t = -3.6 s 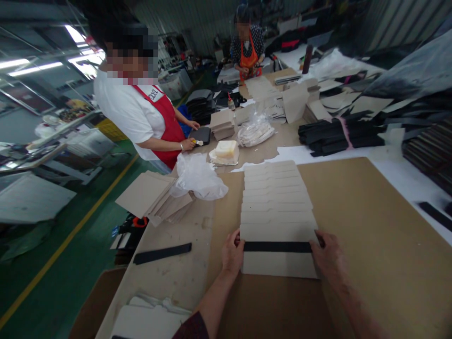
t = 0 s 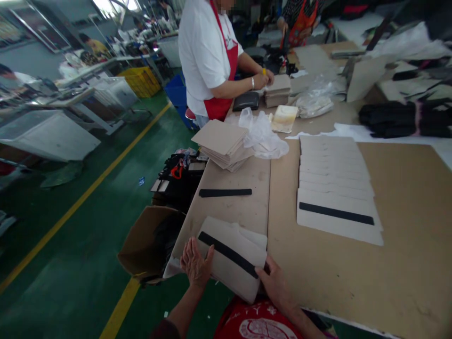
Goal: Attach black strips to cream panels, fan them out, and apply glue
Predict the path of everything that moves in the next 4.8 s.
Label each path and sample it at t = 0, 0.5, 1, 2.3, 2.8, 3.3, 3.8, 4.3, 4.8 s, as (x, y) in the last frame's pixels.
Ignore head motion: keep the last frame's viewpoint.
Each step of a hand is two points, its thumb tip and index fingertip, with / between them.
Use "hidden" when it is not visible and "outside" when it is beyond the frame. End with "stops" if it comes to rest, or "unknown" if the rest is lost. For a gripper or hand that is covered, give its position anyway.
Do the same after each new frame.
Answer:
cream panel with black strip: (230, 258) (316, 220) (332, 222) (335, 222) hidden hidden hidden hidden hidden
cream panel with black strip: hidden (227, 253) (227, 253) (228, 258) (327, 230) (332, 233) (338, 235) (338, 235) hidden
cream panel with black strip: hidden hidden hidden hidden (231, 250) (231, 250) (231, 250) (232, 257) (328, 240)
right hand: (257, 267)/(255, 255) (350, 221)/(347, 214) (367, 220)/(370, 216) (257, 271)/(257, 247) (361, 231)/(363, 219) (365, 231)/(370, 224) (265, 253)/(263, 244) (259, 265)/(259, 249) (367, 247)/(367, 235)

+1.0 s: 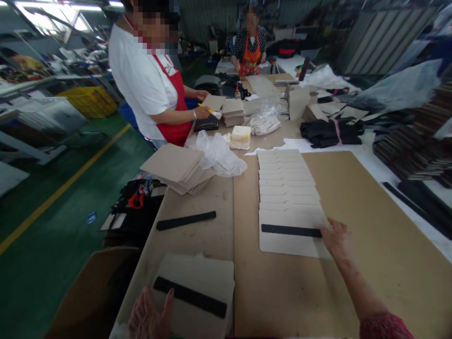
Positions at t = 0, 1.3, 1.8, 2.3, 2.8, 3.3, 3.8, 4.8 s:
cream panel with black strip: (190, 298) (190, 304) (288, 244) (294, 244) (295, 248) (295, 248) hidden hidden
cream panel with black strip: hidden hidden (194, 293) (194, 293) (194, 293) (194, 302) (292, 252) (303, 259)
right hand: (320, 225)/(323, 220) (226, 309)/(227, 277) (316, 237)/(318, 224) (320, 235)/(324, 227) (234, 284)/(232, 273) (227, 301)/(229, 279) (324, 252)/(324, 238) (234, 279)/(230, 271)

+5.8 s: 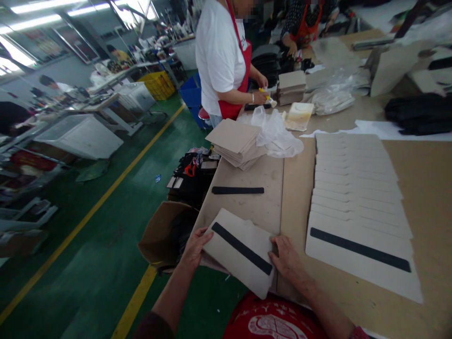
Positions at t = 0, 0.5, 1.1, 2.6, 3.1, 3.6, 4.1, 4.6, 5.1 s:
cream panel with black strip: (241, 250) (239, 250) (241, 253) hidden hidden (316, 254) (345, 273) (348, 272) (375, 281)
cream panel with black strip: hidden hidden hidden hidden hidden (240, 232) (245, 226) (262, 237) (283, 240)
left hand: (213, 234)/(209, 230) (232, 248)/(231, 243) (226, 244)/(233, 242) unknown
right hand: (274, 253)/(271, 244) (258, 256)/(259, 243) (253, 247)/(254, 242) unknown

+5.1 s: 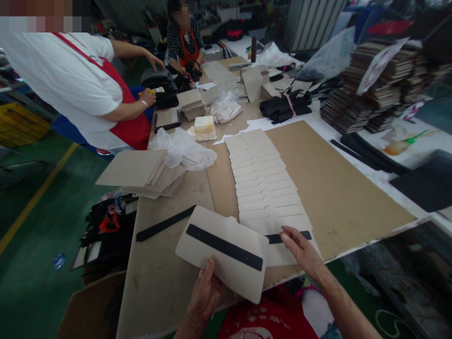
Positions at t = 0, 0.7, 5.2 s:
cream panel with black strip: (223, 251) (280, 256) (281, 252)
glue bottle with green nozzle: (395, 148) (395, 148) (348, 235)
left hand: (213, 259)/(214, 249) (253, 274)/(254, 282) unknown
right hand: (285, 237)/(283, 229) (312, 253)/(310, 238) (327, 238)/(320, 226)

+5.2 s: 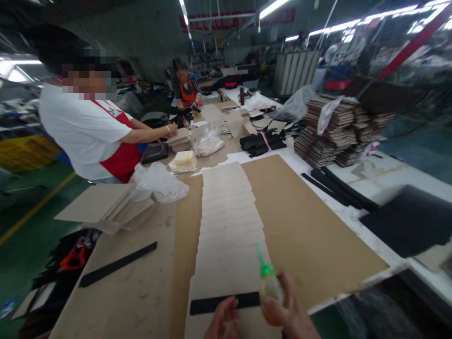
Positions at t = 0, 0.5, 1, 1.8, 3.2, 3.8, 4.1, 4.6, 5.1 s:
glue bottle with green nozzle: (271, 296) outside outside (219, 311) (206, 298) (204, 299) (209, 296) (215, 297) (230, 295)
right hand: (269, 294)/(270, 275) outside/(202, 335) outside (211, 320)/(220, 295) (203, 297)/(203, 292) (201, 296)/(200, 293) (206, 295)/(205, 291) (212, 295)/(212, 290) (227, 292)/(227, 289)

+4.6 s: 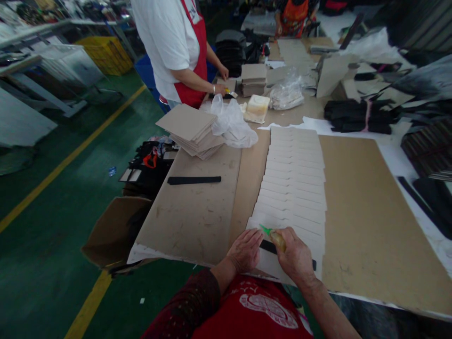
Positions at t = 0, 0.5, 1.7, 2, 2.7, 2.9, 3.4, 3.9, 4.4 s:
glue bottle with green nozzle: (278, 241) (294, 247) (306, 254) (315, 258) (343, 270) (344, 270) (302, 255) (348, 269) (350, 263)
right hand: (277, 239)/(275, 235) (291, 244)/(289, 241) (304, 251)/(302, 247) (312, 254)/(311, 251) (341, 268)/(342, 263) (338, 267)/(341, 263) (301, 252)/(299, 249) (339, 262)/(345, 263) (343, 257)/(349, 257)

